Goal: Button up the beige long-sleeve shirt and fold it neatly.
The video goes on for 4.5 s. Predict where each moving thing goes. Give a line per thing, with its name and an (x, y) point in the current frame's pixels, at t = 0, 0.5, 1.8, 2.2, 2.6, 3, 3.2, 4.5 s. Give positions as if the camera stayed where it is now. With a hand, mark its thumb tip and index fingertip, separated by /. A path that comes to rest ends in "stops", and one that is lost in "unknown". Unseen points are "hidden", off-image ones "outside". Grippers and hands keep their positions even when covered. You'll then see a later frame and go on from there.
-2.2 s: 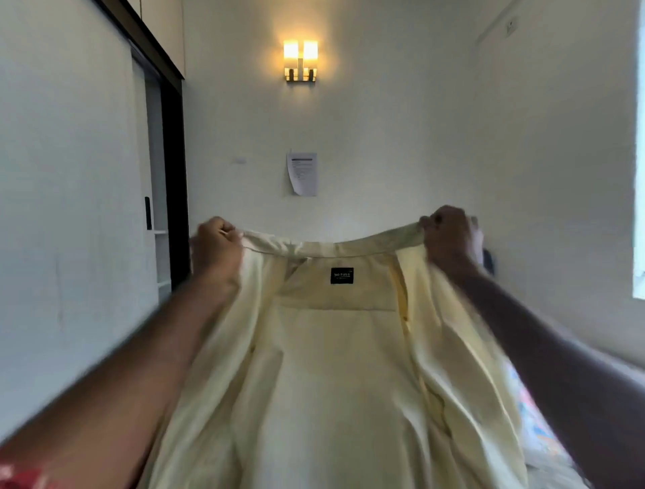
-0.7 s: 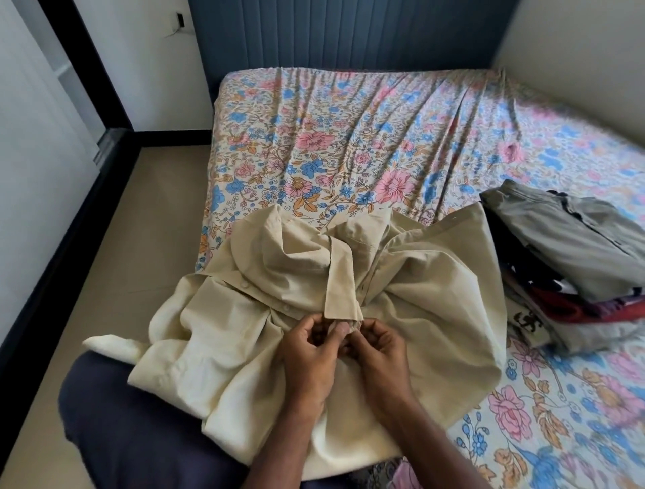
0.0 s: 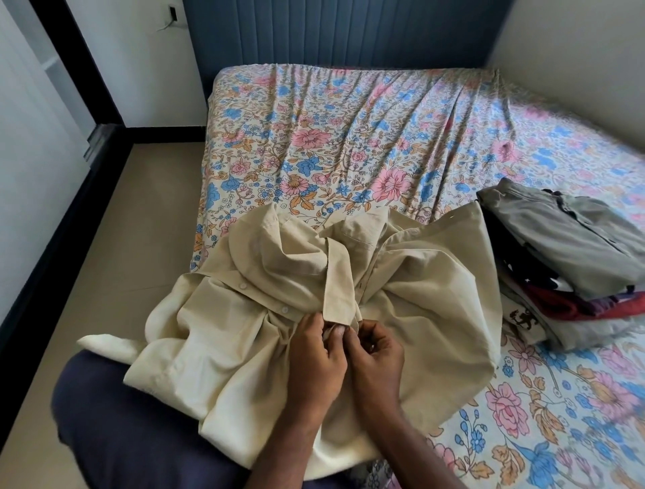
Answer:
left hand: (338, 326)/(334, 329) (341, 326)/(338, 326) (334, 321)/(338, 325) (326, 323)/(325, 325) (333, 325)/(334, 332) (322, 327)/(328, 333) (327, 328)/(333, 337) (317, 324)/(319, 342)
right hand: (347, 329)/(346, 335) (350, 326)/(344, 328) (345, 326)/(339, 331) (341, 333)/(345, 343) (344, 332)/(338, 331) (338, 337)/(333, 326) (338, 331)/(331, 324) (328, 338)/(329, 331)

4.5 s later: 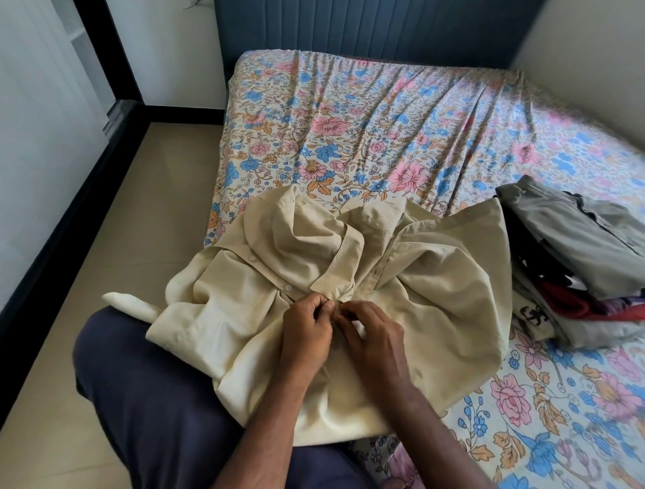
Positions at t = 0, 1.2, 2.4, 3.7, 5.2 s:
left hand: (330, 302)/(331, 319) (327, 298)/(335, 309) (324, 302)/(333, 306) (337, 232)/(336, 233) (333, 279)/(322, 296)
right hand: (340, 316)/(342, 309) (330, 309)/(333, 301) (329, 305)/(333, 312) (367, 249)/(385, 254) (340, 283)/(347, 284)

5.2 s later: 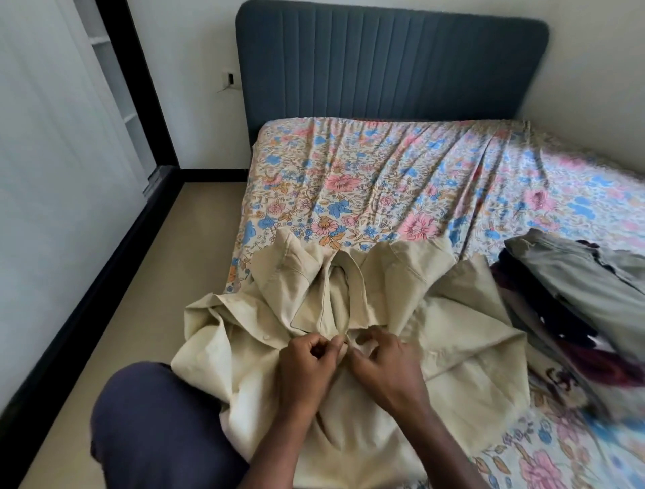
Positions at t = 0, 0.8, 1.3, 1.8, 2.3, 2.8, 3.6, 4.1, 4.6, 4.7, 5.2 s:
left hand: (341, 338)/(330, 356) (336, 349)/(334, 337) (339, 355)/(343, 339) (322, 348)/(329, 323) (311, 303)/(322, 300) (362, 344)/(372, 330) (353, 335)/(346, 344) (348, 346)/(350, 348) (353, 356)/(348, 357) (359, 361)/(350, 359) (358, 360)/(387, 331)
right hand: (347, 343)/(356, 343) (381, 341)/(373, 344) (395, 319)/(386, 337) (386, 327)/(386, 327) (364, 336)/(364, 342) (366, 335)/(367, 332) (362, 348)/(364, 344) (358, 350)/(359, 349) (357, 367)/(358, 358) (356, 369)/(361, 362) (364, 362)/(363, 354)

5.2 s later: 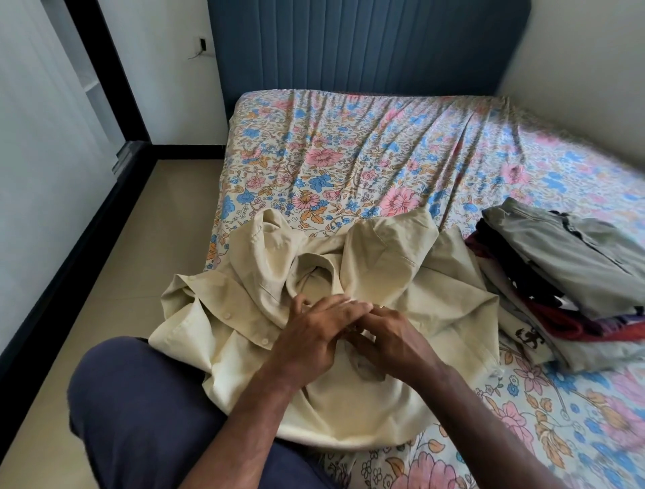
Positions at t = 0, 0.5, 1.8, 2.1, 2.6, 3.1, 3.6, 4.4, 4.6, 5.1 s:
beige long-sleeve shirt: (331, 328) (332, 326) (331, 327) (331, 328) (334, 330) (343, 283) (338, 312) (334, 317) stops
left hand: (340, 328)/(368, 299) (338, 326)/(350, 317) (316, 290)/(310, 281) (302, 320)/(287, 338) (314, 341)/(315, 329) (290, 124)/(289, 124) (331, 302)/(333, 306) (326, 310)/(328, 307) (329, 307)/(330, 305) (334, 307)/(334, 308)
right hand: (346, 330)/(345, 322) (353, 321)/(356, 317) (357, 303)/(358, 308) (353, 302)/(366, 318) (363, 305)/(377, 321) (392, 115)/(397, 130) (343, 297)/(345, 306) (341, 307)/(344, 311) (339, 308)/(343, 310) (348, 302)/(349, 303)

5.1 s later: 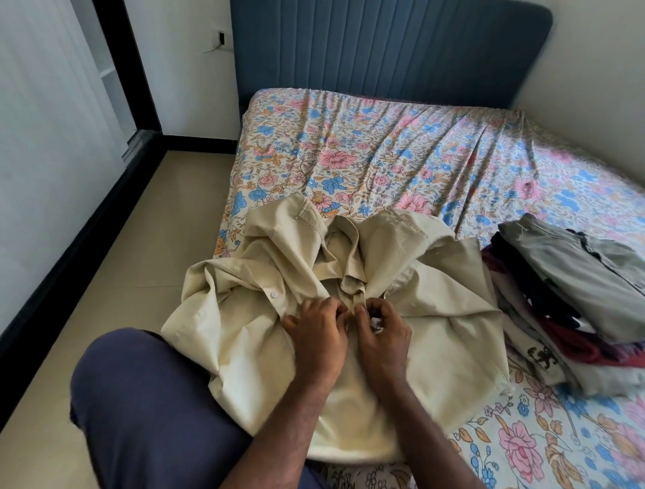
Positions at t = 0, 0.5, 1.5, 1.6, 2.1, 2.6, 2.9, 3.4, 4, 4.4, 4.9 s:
left hand: (345, 312)/(344, 314) (341, 308)/(342, 310) (346, 304)/(345, 313) (346, 305)/(345, 314) (338, 303)/(339, 312) (339, 306)/(339, 314) (338, 306)/(339, 317) (298, 326)/(312, 322) (293, 338)/(306, 335) (305, 315)/(305, 314) (338, 264)/(337, 271)
right hand: (359, 308)/(361, 309) (355, 309)/(356, 311) (348, 313)/(350, 314) (347, 311)/(348, 313) (351, 317)/(345, 312) (342, 323)/(341, 318) (347, 314)/(346, 313) (367, 333)/(368, 326) (387, 326)/(396, 325) (392, 319)/(397, 321) (362, 271)/(365, 280)

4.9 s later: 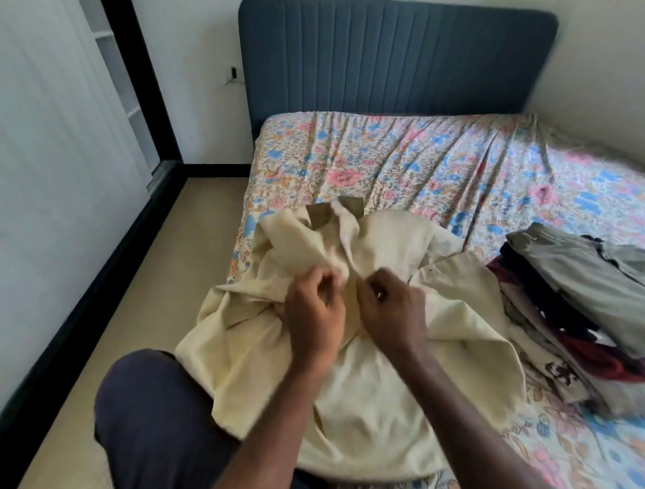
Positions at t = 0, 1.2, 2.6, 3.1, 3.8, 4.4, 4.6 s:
beige long-sleeve shirt: (351, 333) (347, 342) (346, 341) (353, 332) (345, 319) (340, 336) (341, 336)
left hand: (338, 281)/(338, 288) (347, 331)/(350, 340) (311, 337)/(320, 327) (298, 287)/(296, 282) (332, 276)/(333, 279) (338, 346)/(337, 337) (336, 340)/(336, 336)
right hand: (364, 288)/(367, 296) (357, 346)/(356, 339) (370, 363)/(375, 354) (414, 271)/(419, 273) (366, 260)/(368, 263) (355, 330)/(357, 329) (354, 329)/(355, 328)

